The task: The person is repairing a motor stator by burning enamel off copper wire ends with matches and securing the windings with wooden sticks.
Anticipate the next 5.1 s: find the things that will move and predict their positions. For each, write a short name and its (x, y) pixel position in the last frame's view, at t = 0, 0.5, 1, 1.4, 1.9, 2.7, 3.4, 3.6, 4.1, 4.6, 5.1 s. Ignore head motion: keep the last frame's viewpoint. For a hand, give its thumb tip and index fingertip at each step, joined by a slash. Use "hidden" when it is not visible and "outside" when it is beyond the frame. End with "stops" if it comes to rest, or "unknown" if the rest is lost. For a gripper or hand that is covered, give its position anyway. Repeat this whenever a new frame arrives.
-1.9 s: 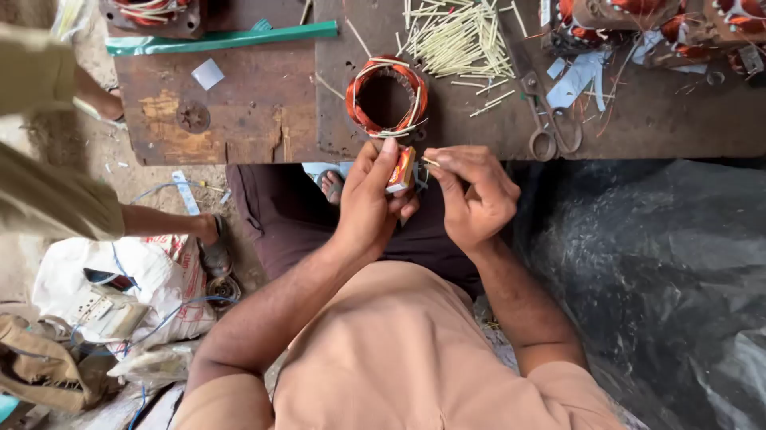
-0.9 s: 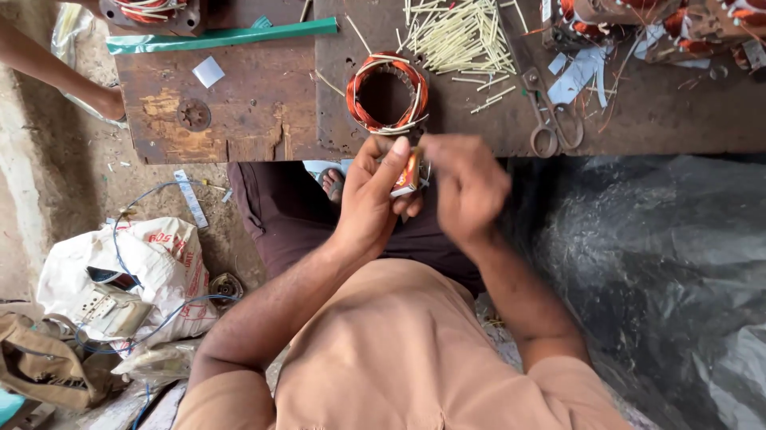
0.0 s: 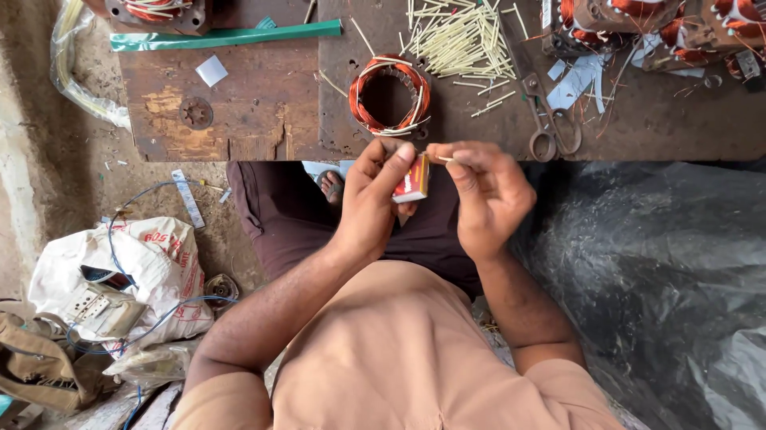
red and yellow matchbox: (412, 179) (409, 179) (411, 177) (407, 173) (411, 173) (410, 194) (409, 188) (405, 188) (400, 197) (399, 185) (397, 183)
matchstick: (445, 159) (472, 135) hidden hidden hidden hidden hidden hidden hidden hidden hidden
left hand: (404, 149)/(410, 156) (398, 149)/(400, 162) (402, 146)/(405, 161) (398, 142)/(401, 155) (401, 144)/(405, 153) (431, 210)/(418, 156) (411, 204)/(415, 158) (407, 205)/(410, 159) (406, 212)/(412, 167) (403, 202)/(413, 154) (390, 148)/(396, 159)
right hand: (453, 162)/(460, 153) (483, 134)/(483, 127) (466, 138)/(459, 135) (448, 202)/(456, 204) (449, 173)/(444, 174) (431, 190)/(429, 176) (438, 168)/(434, 158) (435, 181)/(429, 169) (427, 186)/(424, 174) (444, 183)/(445, 172) (433, 180)/(441, 175)

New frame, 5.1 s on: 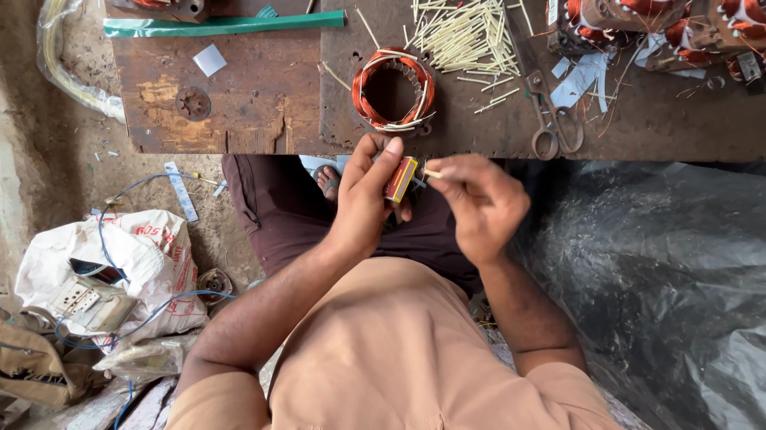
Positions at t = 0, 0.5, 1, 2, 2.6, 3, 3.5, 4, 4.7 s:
red and yellow matchbox: (400, 179) (401, 186) (412, 117) (427, 101) (425, 99) (425, 99) (422, 96) (419, 95) (311, 148)
matchstick: (432, 173) (466, 153) (452, 116) (444, 117) stops
left hand: (393, 143)/(399, 155) (387, 144)/(393, 158) (393, 59)/(427, 70) (422, 37)/(455, 80) (416, 35)/(444, 82) (412, 34)/(446, 76) (409, 32)/(447, 72) (404, 32)/(446, 73) (320, 99)/(311, 86)
right hand: (436, 177)/(445, 171) (474, 144)/(480, 143) (465, 123)/(464, 112) (459, 117)/(459, 107) (462, 115)/(463, 106) (464, 115)/(463, 105) (464, 116)/(465, 106) (462, 116)/(463, 105) (460, 125)/(461, 111)

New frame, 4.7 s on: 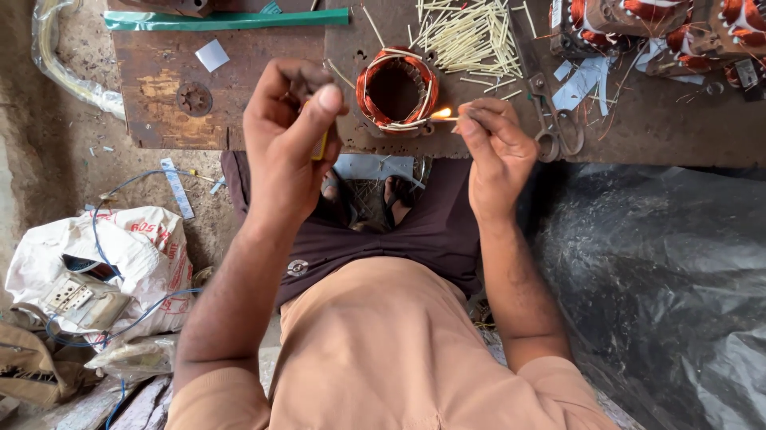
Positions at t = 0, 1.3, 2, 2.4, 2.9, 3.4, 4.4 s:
red and yellow matchbox: (318, 143) hidden hidden hidden hidden hidden (344, 131)
left hand: (330, 95)/(321, 82) (404, 146)/(407, 131) (389, 152)/(407, 132) (393, 151)/(409, 132) (415, 137)/(424, 120) (423, 135)/(418, 119) (380, 117)/(344, 125)
right hand: (465, 126)/(466, 112) (441, 148)/(449, 114) (454, 139)/(446, 159) (445, 138)/(439, 155) (466, 128)/(452, 133) (462, 128)/(459, 118) (409, 135)/(406, 122)

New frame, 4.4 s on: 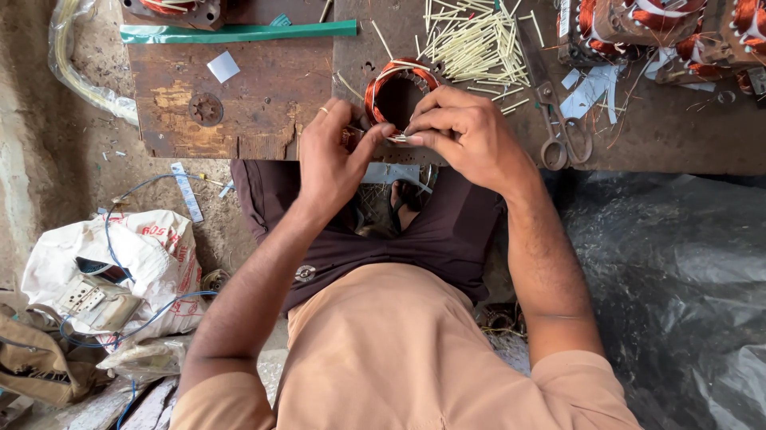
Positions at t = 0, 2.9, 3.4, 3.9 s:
red and yellow matchbox: (348, 137) (140, 45) (225, 38) (313, 32)
copper-wound stator with cream sleeves: (401, 99) outside stops
copper-wound stator with white ties: (649, 16) (649, 16) (669, 14) outside
long green plastic strip: (238, 33) (238, 33) (243, 10) (236, 11)
left hand: (384, 124)/(348, 132) (177, 36)/outside (338, 49)/(342, 18) (341, 71)/(337, 46)

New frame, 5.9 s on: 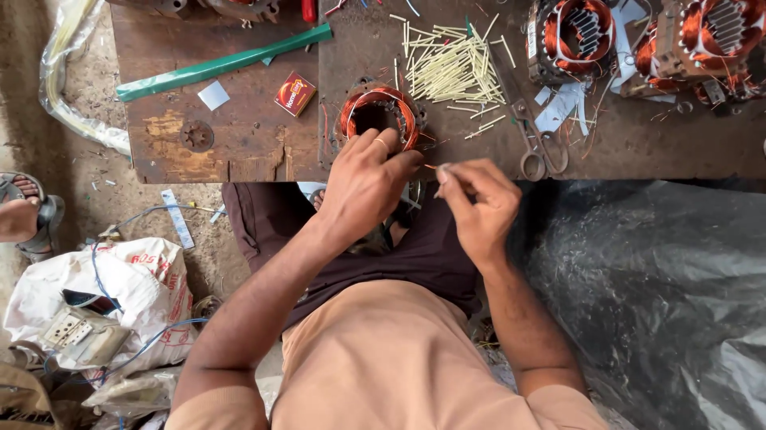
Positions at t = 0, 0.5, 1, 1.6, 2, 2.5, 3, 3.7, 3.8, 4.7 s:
red and yellow matchbox: (294, 93) (294, 93) (294, 93) (330, 188) (400, 196) (401, 197) (399, 193) (400, 192) (401, 191) (406, 142)
matchstick: hidden hidden hidden hidden hidden hidden hidden (426, 194) (427, 189) (435, 155)
left hand: (412, 173)/(419, 155) (400, 186)/(417, 157) (279, 97)/(271, 79) (318, 192)/(297, 188) (390, 199)/(373, 197) (390, 189)/(371, 195) (399, 196)/(378, 186) (389, 163)/(399, 167) (389, 162)/(395, 167) (395, 101)/(409, 103)
right hand: (444, 175)/(444, 166) (428, 170)/(420, 160) (434, 166)/(423, 161) (403, 225)/(407, 207) (419, 214)/(428, 200) (420, 208)/(421, 195) (420, 206)/(423, 195) (434, 206)/(436, 199) (442, 221)/(442, 219) (448, 152)/(449, 145)

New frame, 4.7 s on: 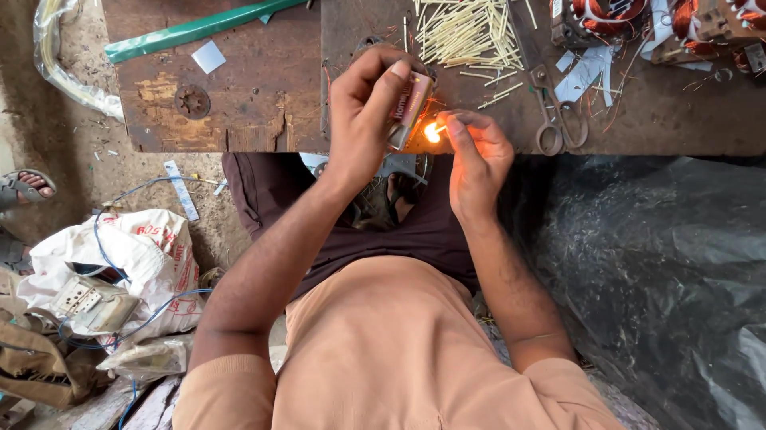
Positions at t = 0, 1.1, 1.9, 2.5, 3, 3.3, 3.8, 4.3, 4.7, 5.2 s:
red and yellow matchbox: (407, 110) (423, 109) (420, 106) (420, 105) (419, 105) (418, 105) (419, 106) (418, 106) (405, 105) (113, 177)
matchstick: (440, 129) (437, 129) (436, 127) (431, 126) (432, 129) (434, 129) (436, 130) (436, 134) (435, 129) (280, 230)
left hand: (397, 66)/(413, 69) (404, 57)/(438, 83) (395, 55)/(437, 81) (392, 54)/(439, 79) (391, 51)/(438, 79) (390, 52)/(438, 79) (390, 55)/(438, 82) (390, 55)/(438, 81) (369, 47)/(428, 77) (31, 161)/(83, 124)
right hand: (454, 126)/(456, 118) (451, 123)/(449, 118) (455, 120)/(452, 119) (447, 119)/(448, 121) (451, 122)/(452, 124) (451, 122)/(452, 124) (453, 125)/(455, 124) (452, 128)/(452, 126) (456, 124)/(456, 121) (290, 226)/(273, 200)

